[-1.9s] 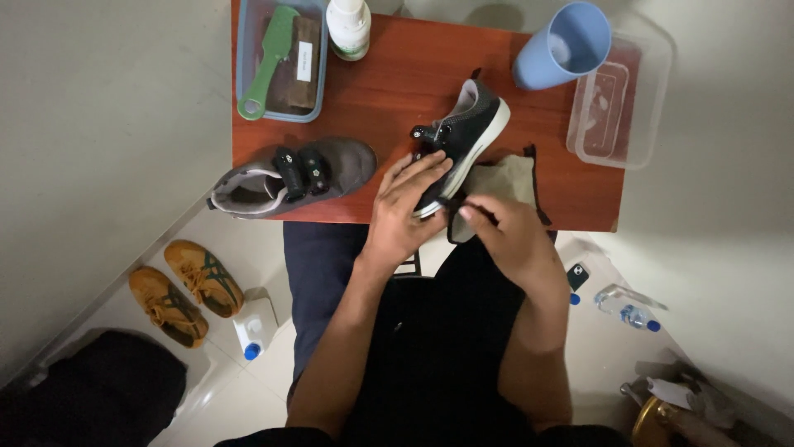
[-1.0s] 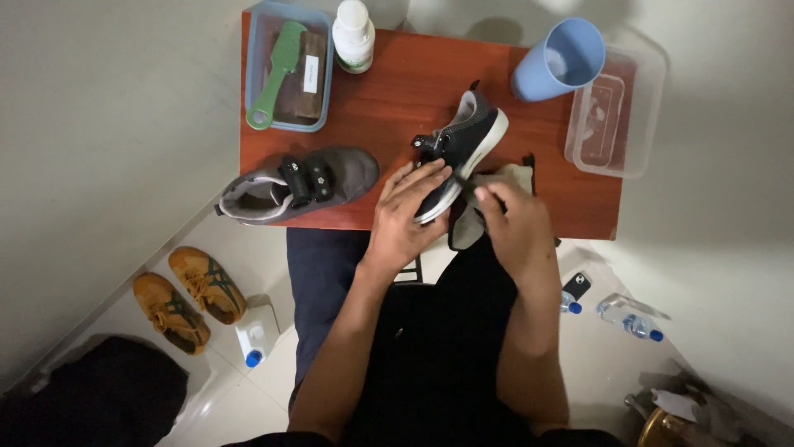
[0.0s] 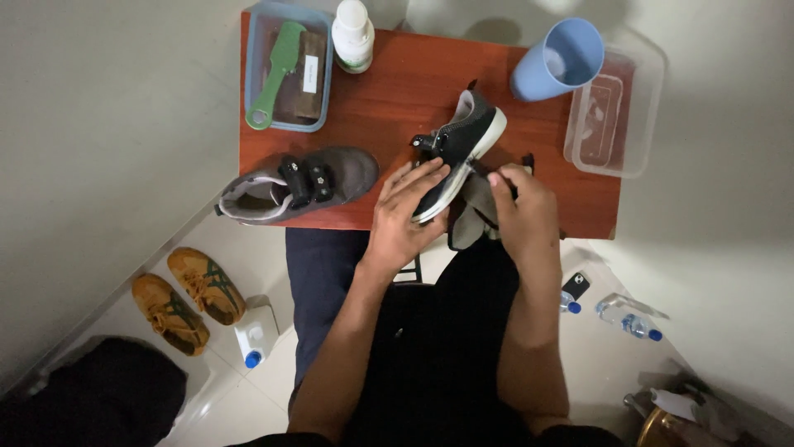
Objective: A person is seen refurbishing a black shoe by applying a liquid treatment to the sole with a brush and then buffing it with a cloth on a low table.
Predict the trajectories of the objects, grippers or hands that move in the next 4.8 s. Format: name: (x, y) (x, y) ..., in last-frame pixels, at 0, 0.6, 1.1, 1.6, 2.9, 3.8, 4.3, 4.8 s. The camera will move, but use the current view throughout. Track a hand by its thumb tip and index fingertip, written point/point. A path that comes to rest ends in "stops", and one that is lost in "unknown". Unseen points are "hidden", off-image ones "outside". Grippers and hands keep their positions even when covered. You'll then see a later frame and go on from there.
right hand: (494, 171)/(497, 169) (480, 177)/(481, 181) (479, 175)/(480, 177) (482, 176)/(486, 179) (483, 165)/(492, 180) (485, 162)/(499, 188) stops

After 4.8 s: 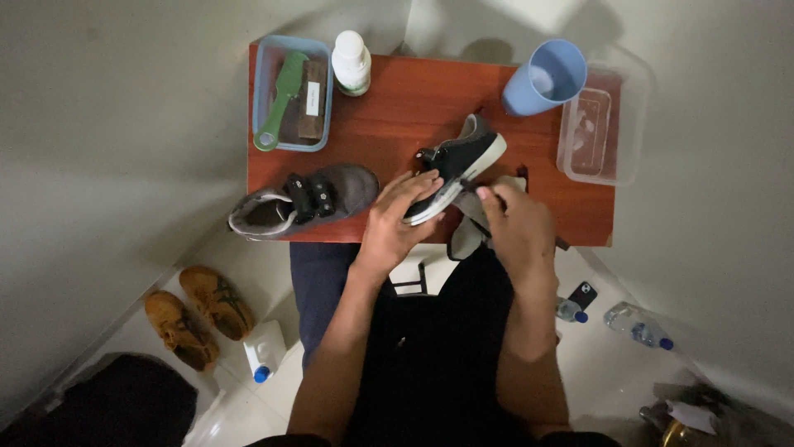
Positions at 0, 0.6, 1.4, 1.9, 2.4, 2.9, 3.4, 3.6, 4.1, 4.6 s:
black toothbrush: (501, 205) (486, 216) (492, 207) (494, 204) (490, 203) (488, 204) (486, 209) (508, 194) (575, 138) (601, 92)
left hand: (450, 212)/(436, 179) (447, 210)/(436, 178) (447, 212)/(436, 179) (446, 210)/(435, 177) (444, 209)/(433, 178) (442, 209)/(432, 174) (442, 207)/(431, 174) (447, 206)/(437, 171) (498, 177)/(494, 139) (569, 131)/(573, 96)
right hand: (483, 185)/(490, 200) (460, 198)/(478, 230) (473, 185)/(483, 211) (475, 183)/(483, 206) (469, 185)/(485, 215) (465, 185)/(476, 205) (459, 190)/(478, 216) (489, 179)/(494, 179) (571, 144)/(567, 125) (604, 104)/(597, 96)

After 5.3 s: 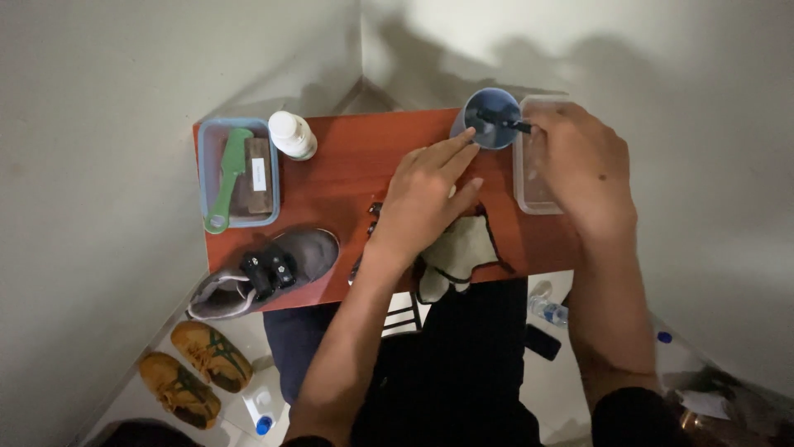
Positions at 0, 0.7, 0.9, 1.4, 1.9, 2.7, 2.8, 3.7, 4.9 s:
black toothbrush: (524, 127) (455, 242) (442, 250) (420, 268) (428, 263) (416, 275) (414, 280) (418, 277) (423, 270)
left hand: (479, 179)/(479, 144) (389, 248)/(373, 201) (385, 271)/(363, 223) (375, 268)/(365, 237) (374, 272)/(370, 247) (372, 271)/(372, 248) (371, 273)/(372, 249) (377, 269)/(376, 248) (371, 262)/(375, 241)
right hand: (535, 124)/(528, 120) (448, 245)/(446, 230) (428, 248)/(431, 236) (393, 264)/(422, 281) (406, 255)/(437, 283) (395, 267)/(432, 296) (387, 275)/(422, 301) (390, 267)/(422, 290) (398, 256)/(434, 289)

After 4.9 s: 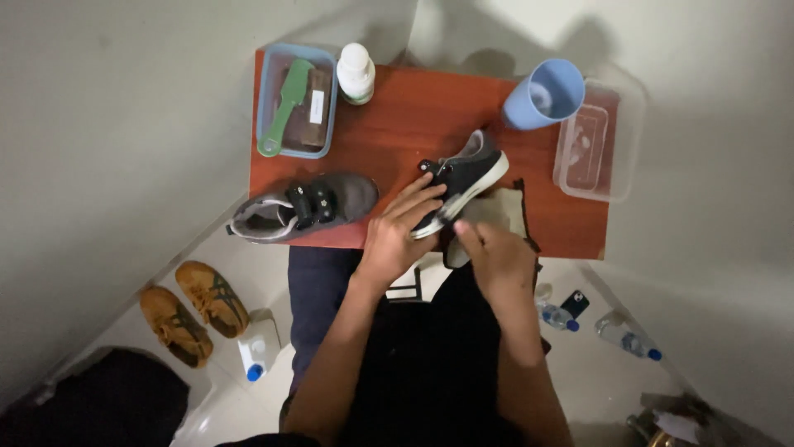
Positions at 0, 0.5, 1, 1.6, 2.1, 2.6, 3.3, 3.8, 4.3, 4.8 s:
black toothbrush: (480, 240) (474, 239) (469, 250) (464, 251) (476, 242) (474, 242) (476, 233) (496, 220) (475, 247) (498, 229)
right hand: (459, 222)/(486, 260) (453, 232)/(479, 262) (444, 242)/(478, 275) (436, 243)/(464, 269) (453, 232)/(481, 264) (451, 234)/(480, 269) (451, 227)/(476, 256) (482, 203)/(493, 239) (453, 234)/(477, 267) (492, 233)/(494, 207)

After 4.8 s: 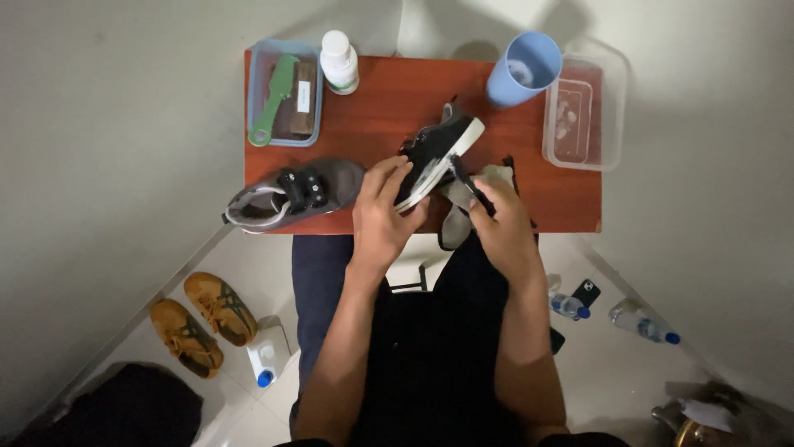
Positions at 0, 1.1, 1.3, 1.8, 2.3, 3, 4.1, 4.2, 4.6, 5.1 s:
black toothbrush: (480, 197) (587, 76) (550, 72) (562, 70) stops
grey-green cloth with black trim: (468, 201) (468, 201) (538, 171) (503, 181) (496, 185) (432, 186) (413, 187) (418, 187) (427, 207) (431, 211)
left hand: (429, 198)/(412, 165) (531, 155)/(536, 137) (534, 173)/(541, 158) (490, 224)/(500, 210) (501, 213)/(496, 214) (409, 213)/(390, 189) (406, 205)/(406, 179) (405, 205)/(402, 177) (407, 217)/(397, 174) (408, 205)/(398, 171)
right hand: (472, 197)/(474, 175) (564, 82)/(561, 66) (564, 69)/(553, 52) (532, 216)/(525, 192) (527, 192)/(511, 189) (450, 164)/(447, 140) (431, 185)/(424, 165) (429, 189)/(421, 172) (409, 212)/(401, 201) (481, 209)/(473, 202)

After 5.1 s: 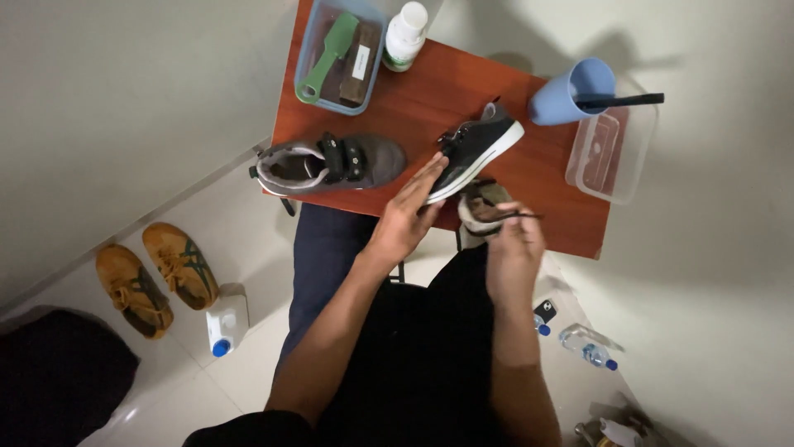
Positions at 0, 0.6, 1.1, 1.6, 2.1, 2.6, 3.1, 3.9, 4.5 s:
black toothbrush: (618, 101) (618, 101) (618, 101) (618, 101) (618, 101) (618, 101) (619, 117) (628, 177) (625, 172)
grey-green cloth with black trim: (484, 210) (474, 204) (493, 208) (497, 214) (532, 207) (626, 166) stops
left hand: (444, 199)/(445, 162) (450, 204)/(450, 173) (447, 206)/(451, 175) (453, 202)/(447, 171) (527, 196)/(525, 181) (591, 160)/(597, 136) (584, 139)/(601, 116) (593, 199)/(596, 185) (596, 201)/(596, 188)
right hand: (513, 218)/(505, 210) (483, 184)/(473, 167) (450, 211)/(432, 197) (531, 202)/(522, 189) (561, 182)/(564, 177) (632, 136)/(632, 106) (619, 117)/(622, 114) (634, 212)/(631, 206) (628, 202)/(624, 195)

